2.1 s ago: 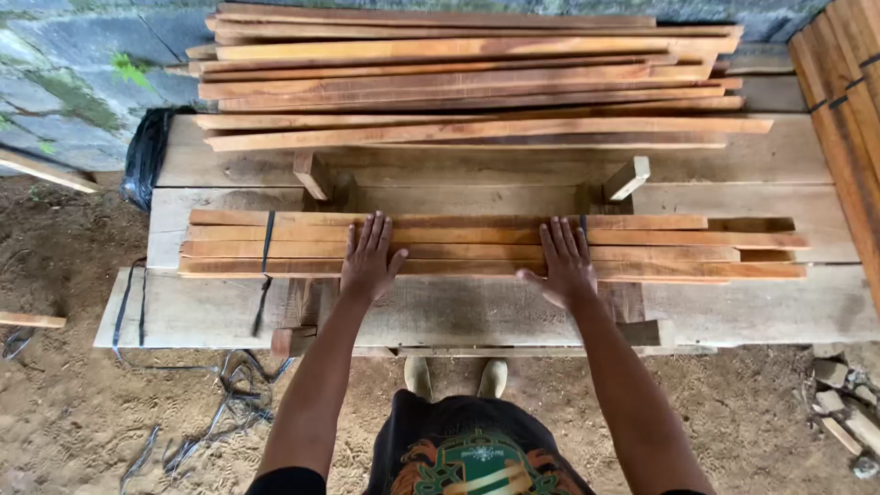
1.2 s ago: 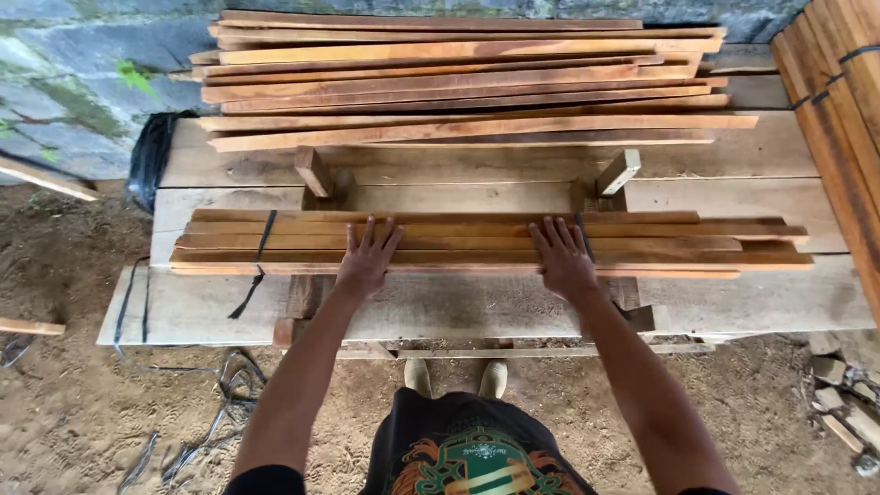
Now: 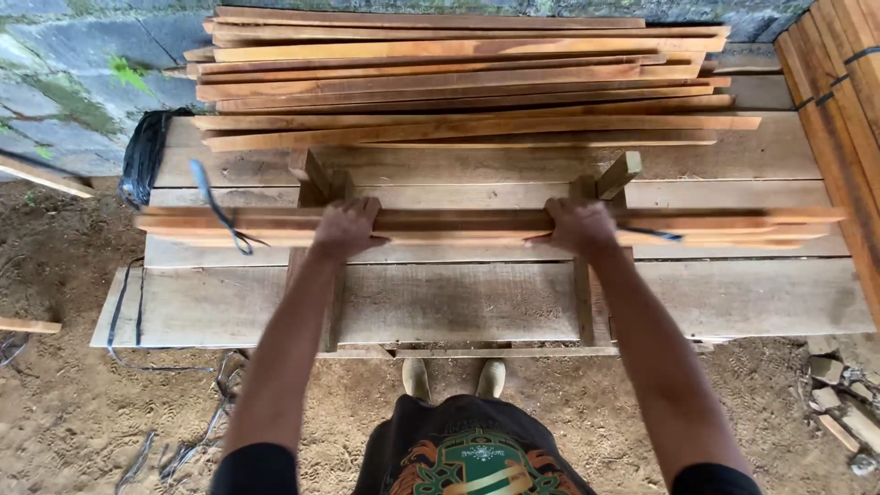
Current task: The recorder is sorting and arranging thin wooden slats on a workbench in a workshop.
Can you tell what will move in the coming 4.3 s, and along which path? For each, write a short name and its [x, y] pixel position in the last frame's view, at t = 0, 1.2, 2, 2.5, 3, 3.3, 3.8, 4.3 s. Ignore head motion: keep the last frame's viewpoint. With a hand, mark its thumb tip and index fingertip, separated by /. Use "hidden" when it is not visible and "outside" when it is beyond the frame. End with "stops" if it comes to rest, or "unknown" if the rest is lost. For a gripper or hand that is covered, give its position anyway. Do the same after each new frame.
tied bundle of wooden slats: [488, 227] [486, 257] [480, 220] [477, 213] [481, 211] [481, 211] [499, 218] [529, 190]
left hand: [376, 242]/[367, 209] [381, 272]/[379, 233] [380, 226]/[377, 198] [377, 224]/[375, 193] [383, 218]/[381, 197] [424, 255]/[427, 261] [413, 235]/[419, 247] [450, 210]/[444, 204]
right hand: [537, 239]/[557, 207] [532, 271]/[548, 235] [510, 225]/[522, 196] [511, 219]/[518, 189] [513, 213]/[523, 188] [504, 182]/[515, 172] [496, 188]/[527, 207] [614, 184]/[660, 165]

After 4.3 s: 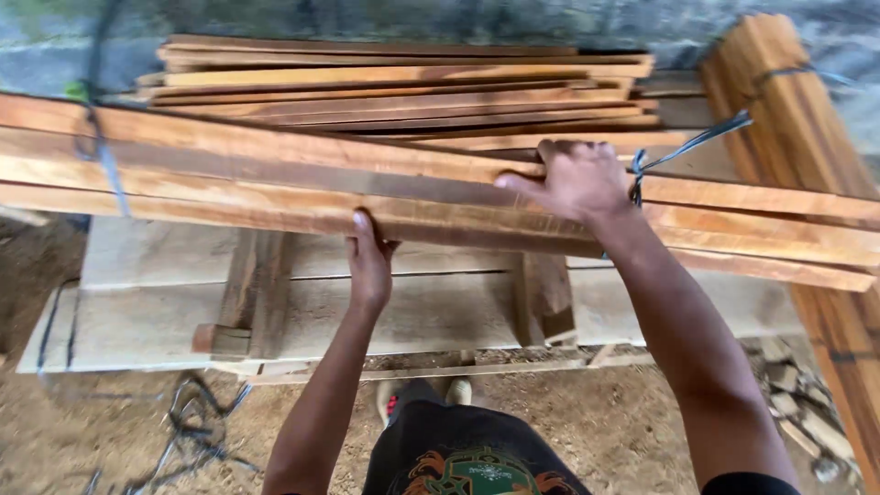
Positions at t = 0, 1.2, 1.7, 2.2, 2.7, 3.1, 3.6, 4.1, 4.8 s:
tied bundle of wooden slats: [433, 193] outside outside [869, 301] [868, 277] [853, 277] [855, 273] [870, 279] [874, 286]
left hand: [356, 213]/[362, 211] [841, 202]/[759, 202] [807, 228]/[756, 243] [846, 199]/[784, 212] [869, 174]/[823, 155] [814, 217]/[768, 195] [831, 205]/[799, 180] [827, 209]/[800, 182] [841, 262]/[858, 239]
right hand: [505, 184]/[549, 167] outside outside outside outside [829, 273]/[877, 234] [836, 272]/outside [834, 271]/outside [837, 277]/outside

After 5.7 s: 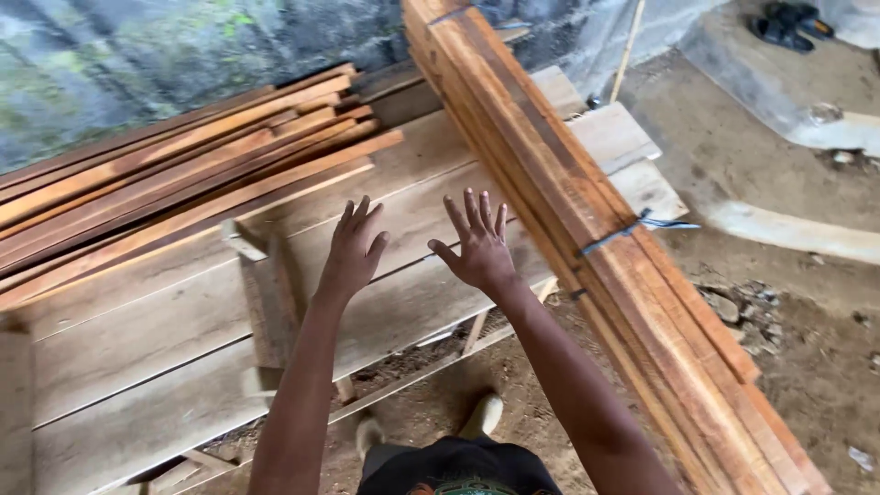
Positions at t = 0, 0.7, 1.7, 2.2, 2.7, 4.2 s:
yellow-orange wooden slat: [137, 155] [137, 155] [137, 155] [137, 155] [137, 155] [146, 204]
left hand: [386, 238]/[383, 208] [80, 409]/[66, 371] outside outside outside outside
right hand: [426, 248]/[444, 199] [132, 366]/[153, 302] [16, 377]/[41, 321] outside/[10, 309] [107, 289]/[111, 258] [95, 186]/[87, 165]

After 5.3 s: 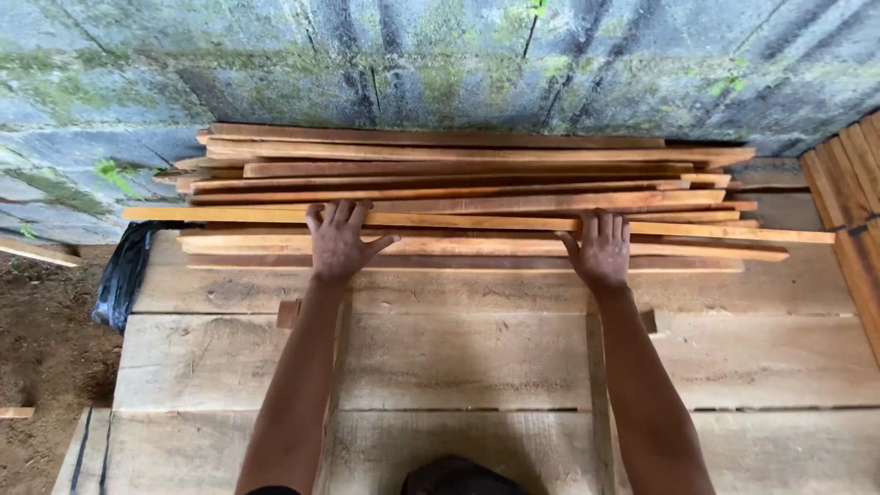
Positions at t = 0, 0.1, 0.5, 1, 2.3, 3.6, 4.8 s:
yellow-orange wooden slat: [478, 221] [477, 237] [480, 331] [457, 349] [480, 348] [481, 375] [477, 407]
left hand: [393, 235]/[370, 208] [391, 245]/[366, 221] [371, 335]/[351, 319] [377, 363]/[359, 345] [396, 371]/[395, 336] [389, 397]/[385, 393] [387, 421]/[385, 411]
right hand: [556, 235]/[583, 212] [557, 248]/[586, 229] [567, 347]/[596, 332] [540, 364]/[561, 349] [536, 373]/[560, 341] [557, 396]/[560, 385] [564, 433]/[564, 416]

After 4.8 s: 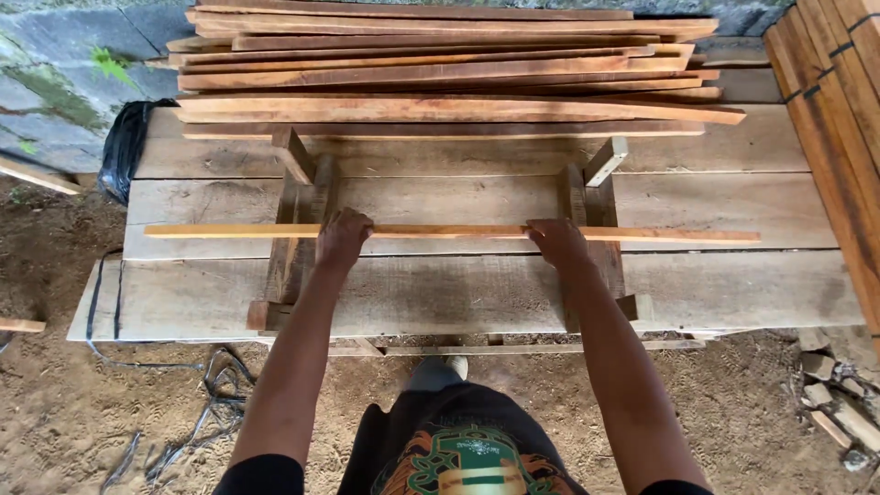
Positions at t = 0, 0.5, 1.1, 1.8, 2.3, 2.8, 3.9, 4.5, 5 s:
yellow-orange wooden slat: [454, 231] [460, 243] [453, 255] [464, 264] [461, 267] [458, 266] [459, 282] [456, 266] [456, 266]
left hand: [372, 233]/[370, 226] [370, 248]/[372, 237] [372, 253]/[367, 252] [367, 266]/[372, 257] [373, 266]/[368, 264] [373, 270]/[369, 261] [380, 288]/[371, 275] [366, 218]/[355, 226] [361, 120]/[353, 119]
right hand: [527, 233]/[528, 225] [533, 248]/[533, 230] [529, 260]/[531, 249] [537, 268]/[542, 257] [537, 275]/[546, 265] [533, 274]/[539, 261] [523, 270]/[541, 278] [514, 212]/[531, 208] [516, 102]/[523, 97]

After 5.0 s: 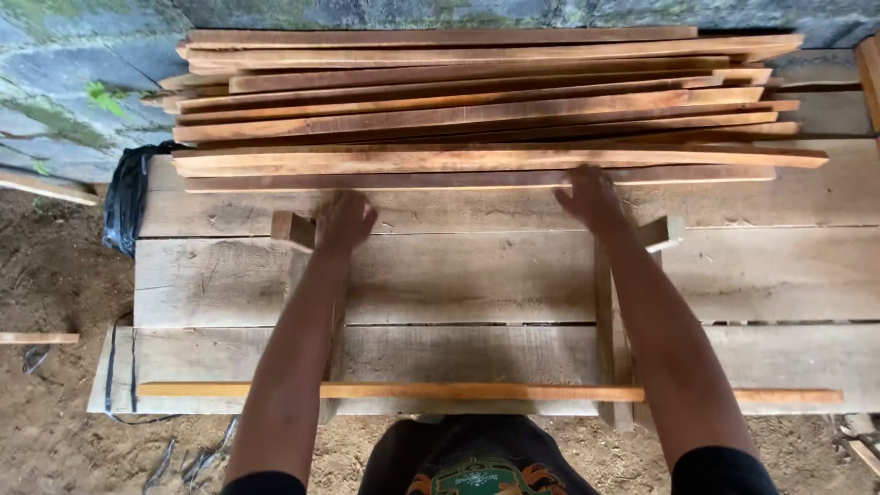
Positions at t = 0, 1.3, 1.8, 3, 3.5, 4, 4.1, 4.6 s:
reddish-brown wooden slat: [451, 100] [447, 139] [462, 170] [463, 265] [467, 258] [463, 272] [461, 280] [460, 270]
left hand: [374, 211]/[366, 207] [386, 135]/[370, 108] [386, 177]/[364, 156] [391, 277]/[373, 262] [388, 254]/[384, 239] [388, 278]/[379, 257] [386, 286]/[379, 263] [389, 279]/[381, 262]
right hand: [553, 194]/[562, 185] [529, 119]/[543, 97] [551, 167]/[558, 139] [555, 277]/[569, 263] [545, 265]/[553, 247] [542, 286]/[555, 258] [542, 293]/[556, 263] [548, 295]/[562, 264]

